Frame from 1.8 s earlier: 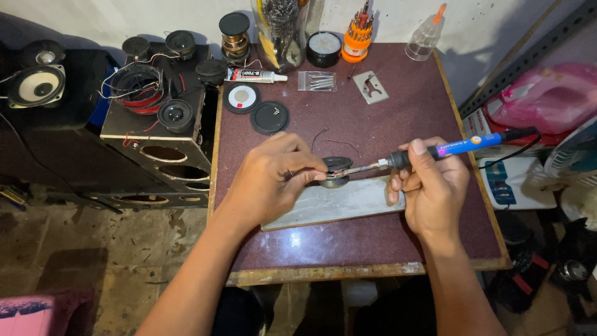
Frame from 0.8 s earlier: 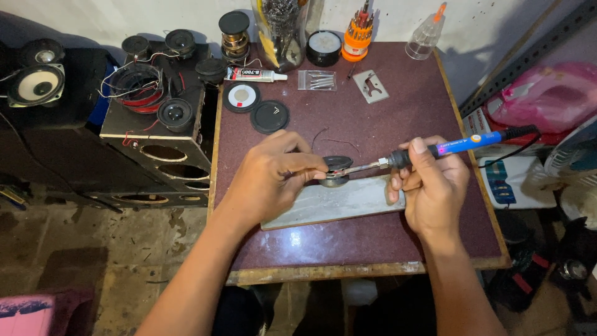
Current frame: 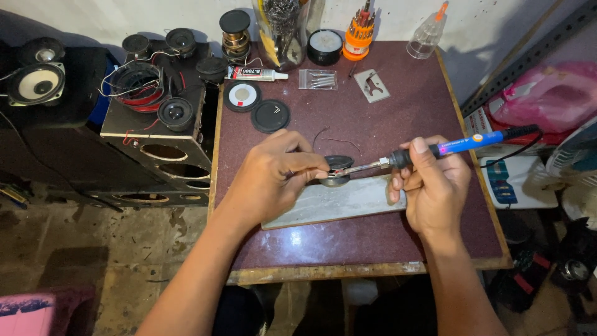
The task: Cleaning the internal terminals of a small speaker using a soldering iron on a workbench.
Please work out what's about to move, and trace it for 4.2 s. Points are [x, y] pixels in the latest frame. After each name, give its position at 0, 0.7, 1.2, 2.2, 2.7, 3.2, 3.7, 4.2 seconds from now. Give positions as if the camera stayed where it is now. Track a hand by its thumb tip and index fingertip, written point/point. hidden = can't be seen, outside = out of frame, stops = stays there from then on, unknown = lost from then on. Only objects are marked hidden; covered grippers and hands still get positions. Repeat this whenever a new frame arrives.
blue soldering iron: [437, 150] [437, 149] [437, 149] [460, 161] [402, 181] [428, 170] [456, 160] [443, 153]
left hand: [325, 167]/[334, 168] [326, 169]/[333, 169] [325, 169]/[334, 168] [317, 177]/[314, 172] [341, 184]/[338, 181] [333, 183]/[339, 181] [314, 163]/[320, 164] [307, 157]/[327, 160]
right hand: [416, 142]/[403, 148] [414, 142]/[401, 148] [413, 141]/[402, 148] [441, 151]/[432, 136] [361, 178]/[370, 151] [395, 163]/[403, 136] [447, 152]/[430, 153] [431, 146]/[416, 153]

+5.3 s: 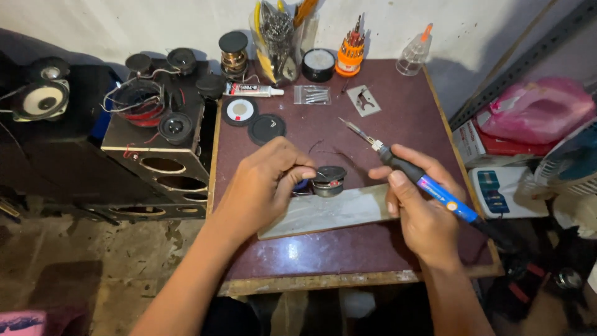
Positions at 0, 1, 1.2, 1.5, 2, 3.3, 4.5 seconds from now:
blue soldering iron: [420, 178] [429, 177] [442, 162] [436, 163] [428, 165] [424, 169] [422, 169]
left hand: [314, 168]/[314, 168] [317, 182]/[312, 180] [319, 179]/[312, 178] [319, 180]/[313, 180] [321, 180]/[315, 182] stops
right hand: [395, 172]/[396, 146] [414, 176]/[405, 152] [439, 157]/[415, 142] [438, 155]/[407, 150] [422, 152]/[398, 158] [413, 156]/[395, 162] [410, 157]/[394, 162]

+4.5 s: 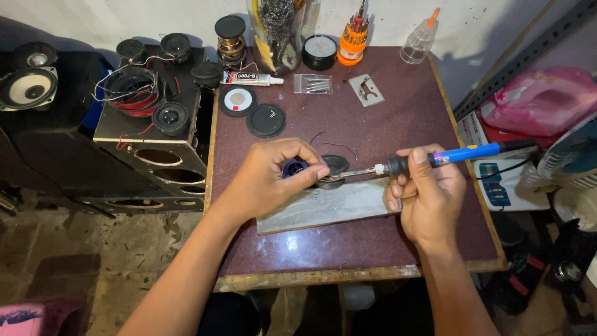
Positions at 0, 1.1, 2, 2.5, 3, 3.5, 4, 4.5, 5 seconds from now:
blue soldering iron: [429, 161] [430, 160] [454, 157] [447, 155] [449, 154] [447, 158] [444, 162] [440, 156] [438, 158]
left hand: [325, 172]/[320, 173] [325, 175]/[320, 174] [324, 159]/[320, 162] [335, 165]/[331, 169] [333, 173]/[332, 172] [338, 172]/[334, 171] [324, 173]/[322, 174] stops
right hand: [417, 148]/[399, 154] [418, 147]/[400, 156] [453, 143]/[427, 140] [442, 141]/[422, 135] [444, 141]/[423, 133] [440, 146]/[418, 139] [442, 147]/[411, 153] [432, 141]/[404, 150] [429, 143]/[402, 155]

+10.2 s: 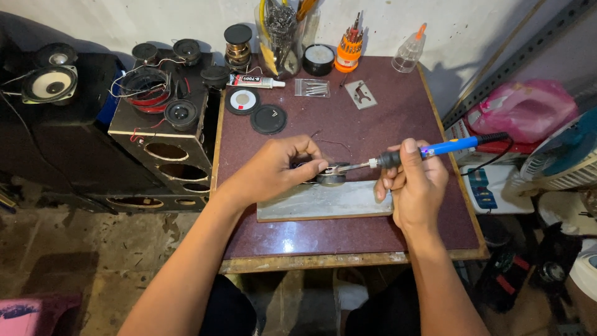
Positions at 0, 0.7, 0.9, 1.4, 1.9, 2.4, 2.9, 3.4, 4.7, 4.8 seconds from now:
blue soldering iron: [418, 153] [430, 154] [437, 154] [445, 155] stops
short thin piece of wire: [329, 168] [328, 166] [326, 162] [294, 131] hidden hidden hidden hidden [293, 133] [293, 133]
left hand: [323, 167]/[321, 167] [319, 164]/[319, 165] [322, 159]/[323, 163] [289, 132]/[286, 133] [264, 128]/[267, 116] [321, 162]/[324, 156] [327, 169]/[328, 162] [328, 171]/[329, 160] [273, 125]/[290, 107] [268, 118]/[282, 100]
right hand: [409, 140]/[389, 150] [427, 140]/[401, 150] [439, 140]/[409, 147] [453, 140]/[421, 144] [454, 140]/[422, 146] [455, 139]/[423, 148] stops

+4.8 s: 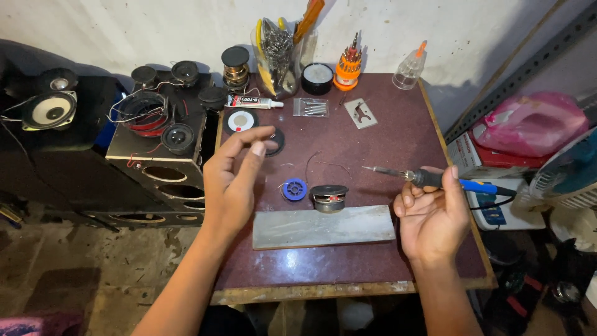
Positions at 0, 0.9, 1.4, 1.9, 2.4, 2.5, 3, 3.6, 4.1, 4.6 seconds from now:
blue soldering iron: [444, 181] [436, 181] [428, 186] [432, 187] [428, 186] [428, 186] [427, 186] [421, 187] stops
short thin piece of wire: [286, 164] [311, 185] [326, 197] [316, 185] [324, 198] stops
left hand: [261, 149]/[275, 130] [319, 189]/[321, 189] [323, 194]/[326, 195] [309, 187]/[314, 185] [319, 199]/[324, 196] stops
right hand: [456, 166]/[423, 177] [446, 169]/[411, 170] [428, 173]/[399, 179] [432, 177]/[406, 171] [427, 175]/[398, 180] [425, 175]/[397, 179] [423, 174]/[397, 179] [413, 176]/[392, 181] stops

